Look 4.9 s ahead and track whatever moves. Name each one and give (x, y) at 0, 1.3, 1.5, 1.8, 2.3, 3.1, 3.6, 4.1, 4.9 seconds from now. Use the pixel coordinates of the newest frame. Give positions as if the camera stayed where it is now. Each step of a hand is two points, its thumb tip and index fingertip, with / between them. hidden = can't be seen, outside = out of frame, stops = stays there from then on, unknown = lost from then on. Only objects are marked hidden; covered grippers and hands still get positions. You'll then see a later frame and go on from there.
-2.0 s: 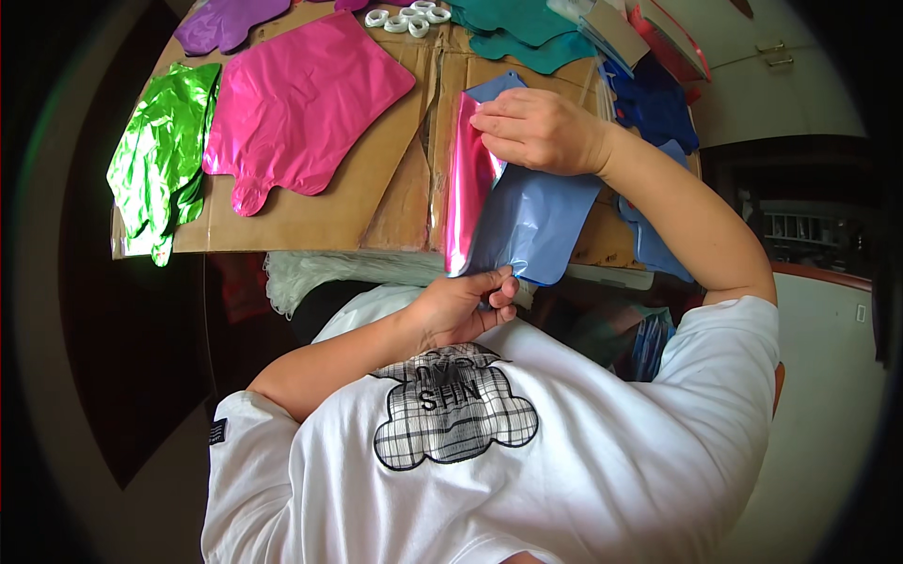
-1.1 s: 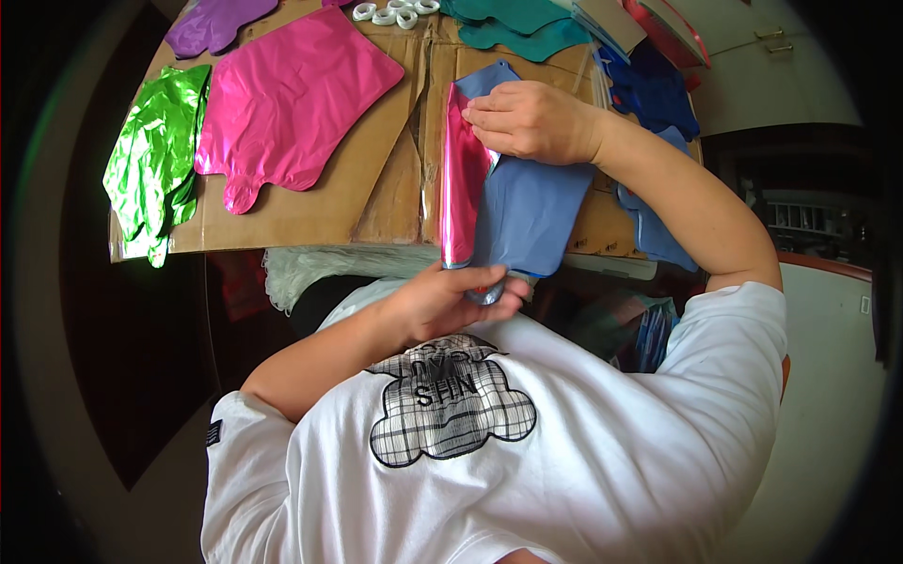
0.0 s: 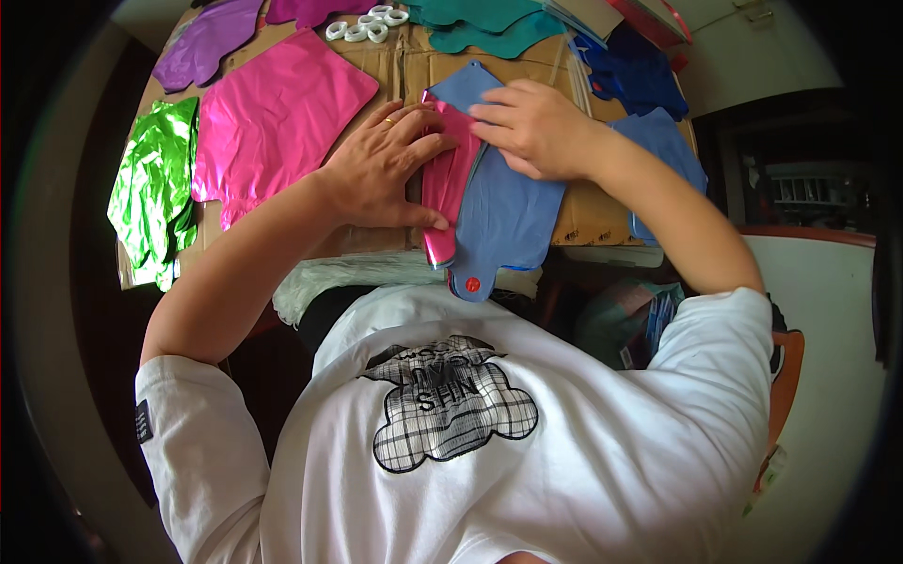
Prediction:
pink and blue foil balloon stack: (487, 183) (465, 188) (465, 186) (463, 184) (467, 182) (465, 178) (469, 181) (486, 160) (515, 167)
left hand: (441, 221)/(455, 137) (441, 219)/(448, 107) (442, 219)/(448, 104) (439, 221)/(449, 104) (439, 218)/(453, 124) (437, 222)/(446, 129) (439, 217)/(447, 126) (430, 126)/(434, 94) (485, 150)/(497, 154)
right hand: (503, 146)/(495, 129) (472, 134)/(483, 126) (439, 161)/(457, 143) (444, 170)/(455, 148) (442, 170)/(458, 121) (531, 203)/(552, 164) (468, 145)/(467, 151) (497, 141)/(485, 132) (553, 166)/(529, 168)

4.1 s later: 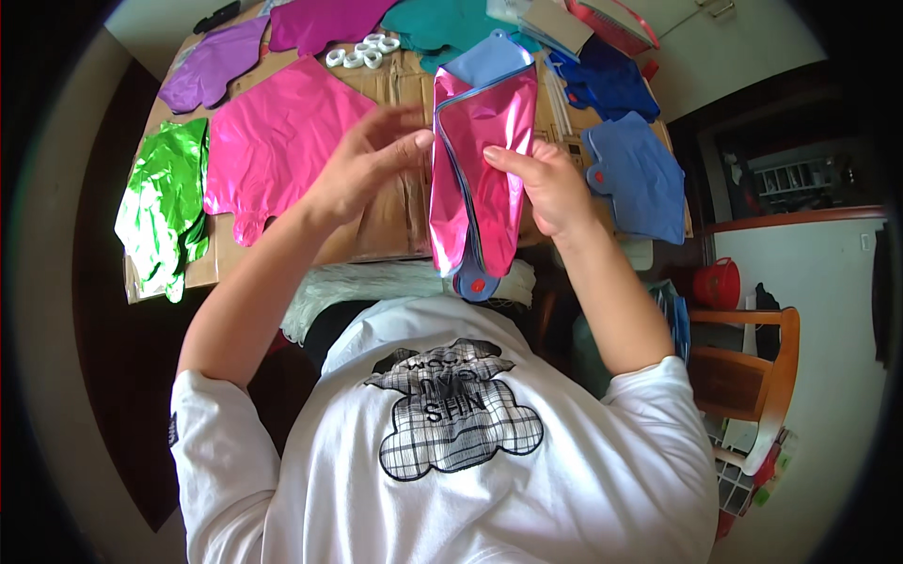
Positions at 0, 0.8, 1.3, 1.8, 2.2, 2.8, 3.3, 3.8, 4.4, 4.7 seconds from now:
pink and blue foil balloon stack: (480, 166) (506, 165) (514, 186) (518, 242) (512, 210) (507, 191) (485, 247) (510, 271) (526, 205) (491, 204)
left hand: (431, 136)/(431, 110) (480, 151)/(490, 155) (470, 157)/(493, 153) (461, 156)/(495, 136) (488, 226)/(487, 229) (426, 188)/(414, 184) (462, 211)/(465, 214) (444, 217)/(477, 213) (449, 204)/(475, 203) (461, 220)/(471, 223)
right hand: (489, 148)/(478, 141) (539, 162)/(518, 165) (545, 177)/(531, 169) (564, 198)/(544, 200) (573, 183)/(545, 150) (544, 209)/(540, 188) (524, 219)/(506, 219) (564, 232)/(544, 221) (527, 222)/(530, 206) (500, 232)/(491, 218)

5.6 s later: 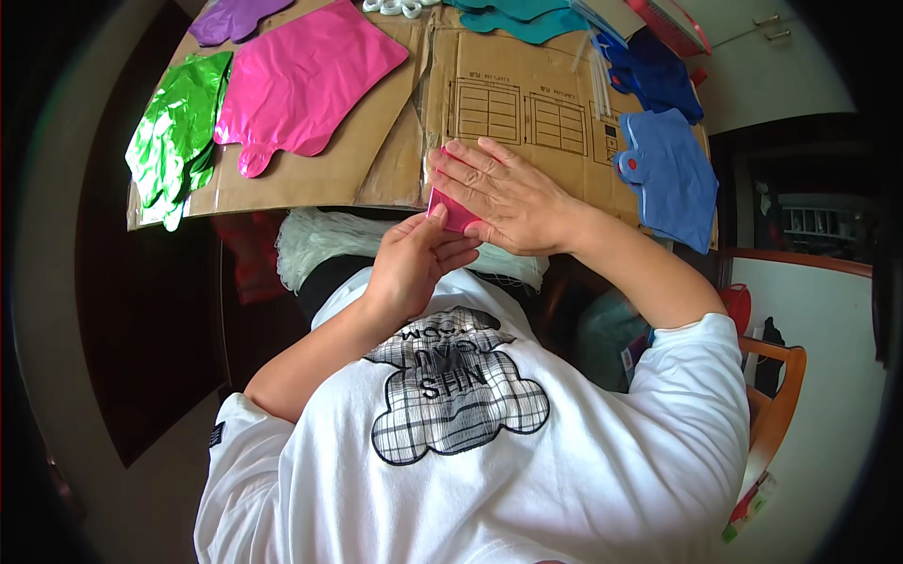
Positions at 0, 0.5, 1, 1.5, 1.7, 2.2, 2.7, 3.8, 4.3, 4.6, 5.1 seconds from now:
pink and blue foil balloon stack: (463, 202) (464, 197) (513, 152) (633, 86) (676, 107) (687, 125) (694, 128) (497, 202) (497, 190) (488, 183) (463, 198)
cardboard backing card with blue barcode flap: hidden hidden (611, 8) (611, 8) (611, 8) (608, 12) (611, 3) (494, 182) stops
left hand: (439, 205)/(461, 214) (450, 206)/(465, 210) (468, 177)/(486, 174) (547, 35)/(548, 31) outside (571, 8)/(570, 10) (590, 2)/(585, 3) (470, 255)/(478, 234) (478, 219)/(483, 222) stops
right hand: (471, 226)/(433, 173) (469, 223)/(437, 162) (521, 176)/(507, 148) (637, 98)/(635, 91) (680, 114)/(681, 107) (691, 133)/(692, 121) (700, 137)/(701, 125) (503, 213)/(499, 203) (505, 210)/(512, 174) (472, 238)/(440, 174) (471, 242)/(442, 173)

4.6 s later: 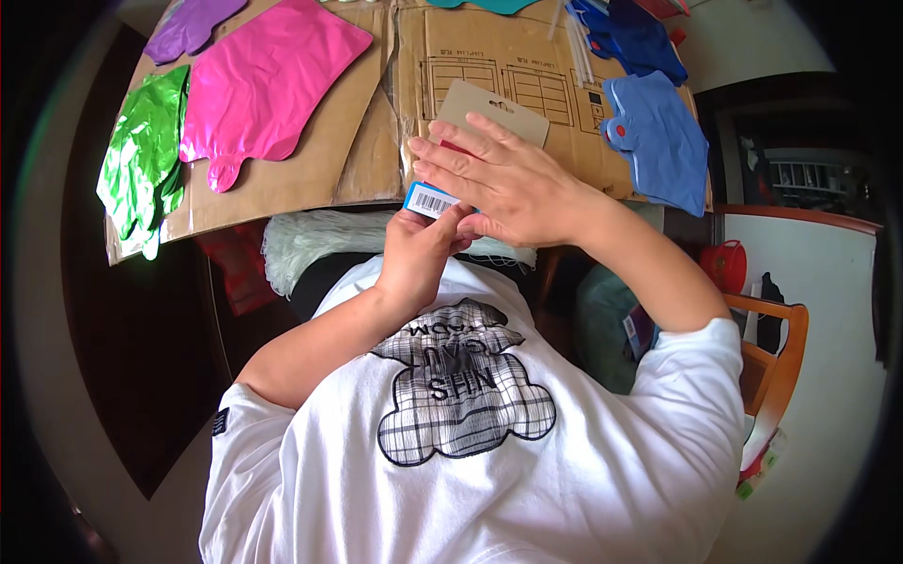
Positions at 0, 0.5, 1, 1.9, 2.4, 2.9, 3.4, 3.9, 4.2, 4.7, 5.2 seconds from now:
pink and blue foil balloon stack: (473, 166) (448, 184) (470, 188) (434, 179) (432, 183) (429, 186) (427, 187) (431, 213) (424, 202) (434, 200) (430, 221)
cardboard backing card with blue barcode flap: (483, 152) (478, 157) (478, 164) (437, 159) (438, 164) (434, 166) (430, 167) (437, 174) (425, 166) (439, 168) (425, 177)
small white ribbon roll: outside outside outside outside outside outside outside outside outside (484, 31) hidden
clear plastic straw: hidden hidden hidden (579, 41) (587, 34) (561, 26) (490, 3) outside hidden hidden hidden
left hand: (458, 201)/(466, 202) (460, 205)/(471, 201) (460, 204)/(473, 210) (417, 211)/(425, 219) (414, 214)/(428, 223) (412, 217)/(423, 225) (410, 217)/(422, 231) (415, 235)/(420, 225) (411, 226)/(422, 220) (418, 227)/(430, 223) (417, 242)/(425, 237)
right hand: (461, 225)/(421, 164) (461, 230)/(423, 161) (472, 174)/(439, 149) (584, 16)/(586, 19) (601, 35)/(601, 37) (579, 31)/(579, 31) (496, 0)/(500, 3) outside outside (504, 25)/(491, 24) (444, 218)/(436, 214)

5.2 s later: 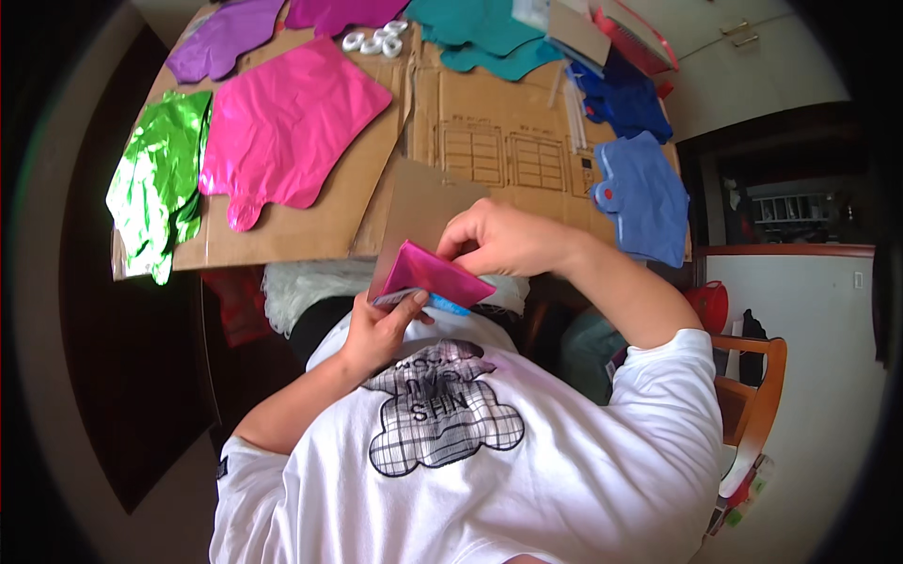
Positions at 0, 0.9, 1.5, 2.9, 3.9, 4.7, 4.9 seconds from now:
pink and blue foil balloon stack: (435, 276) (424, 247) (420, 256) (422, 273) (437, 283) (511, 302) (497, 298)
cardboard backing card with blue barcode flap: (430, 234) (428, 225) (425, 233) (431, 251) (444, 263) (497, 286) (485, 286)
clear plastic packaging bag: hidden hidden (531, 9) (502, 111) (447, 172) (462, 175) (475, 182)
left hand: (422, 294)/(428, 289) (412, 271)/(420, 282) (409, 280)/(413, 290) (406, 294)/(414, 303) (423, 308)/(427, 314) (454, 184)/(449, 168) (446, 193)/(445, 182)
right hand: (449, 275)/(441, 271) (429, 244)/(427, 214) outside/(534, 2) (569, 119)/(561, 131) (452, 288)/(438, 289) (532, 295)/(509, 289) (516, 291)/(497, 290)

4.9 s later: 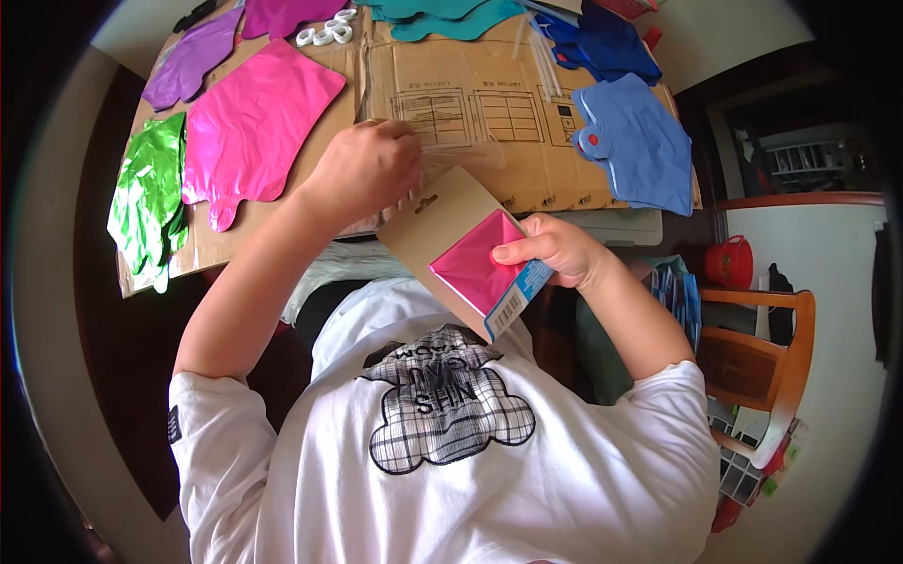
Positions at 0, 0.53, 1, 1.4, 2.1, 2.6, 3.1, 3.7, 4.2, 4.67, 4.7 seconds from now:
pink and blue foil balloon stack: (480, 262) (485, 252) (490, 237) (499, 236) (480, 223) (472, 226) (472, 225) (469, 218) (479, 214) (484, 228) (484, 228)
cardboard backing card with blue barcode flap: (466, 251) (474, 238) (482, 222) (491, 221) (478, 209) (468, 211) (468, 214) (458, 213) (462, 208) (473, 218) (473, 218)
left hand: (412, 162)/(409, 151) (413, 180)/(415, 171) (400, 179)/(413, 165) (395, 166)/(443, 120) (427, 209)/(455, 169) (450, 207)/(455, 170) (447, 218)/(454, 172) (430, 275)/(460, 237) (433, 251)/(468, 220) (426, 203)/(429, 178) (427, 203)/(430, 179)
right hand: (498, 252)/(481, 253) (503, 244)/(486, 242) (508, 232)/(501, 233) (517, 231)/(504, 230) (495, 217)/(484, 219) (493, 213)/(495, 205) (497, 259)/(494, 244) (494, 244)/(498, 229) (498, 251)/(492, 224) (508, 257)/(502, 234) (508, 258)/(502, 235)

